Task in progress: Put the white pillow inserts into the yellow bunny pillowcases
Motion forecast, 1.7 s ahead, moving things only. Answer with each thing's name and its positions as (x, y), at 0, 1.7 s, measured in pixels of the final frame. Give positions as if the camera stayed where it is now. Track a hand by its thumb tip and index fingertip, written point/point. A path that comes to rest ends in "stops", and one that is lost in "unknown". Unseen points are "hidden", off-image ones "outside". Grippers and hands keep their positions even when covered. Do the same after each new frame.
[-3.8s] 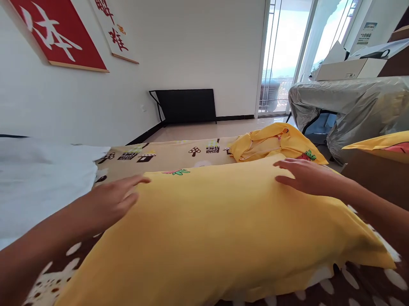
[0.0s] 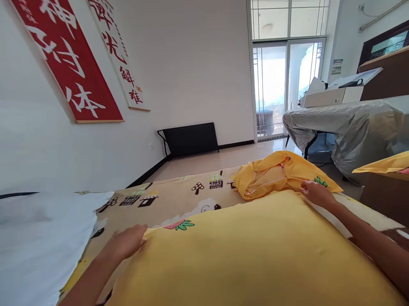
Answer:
right hand: (295, 189)/(297, 191) (342, 219)/(329, 222)

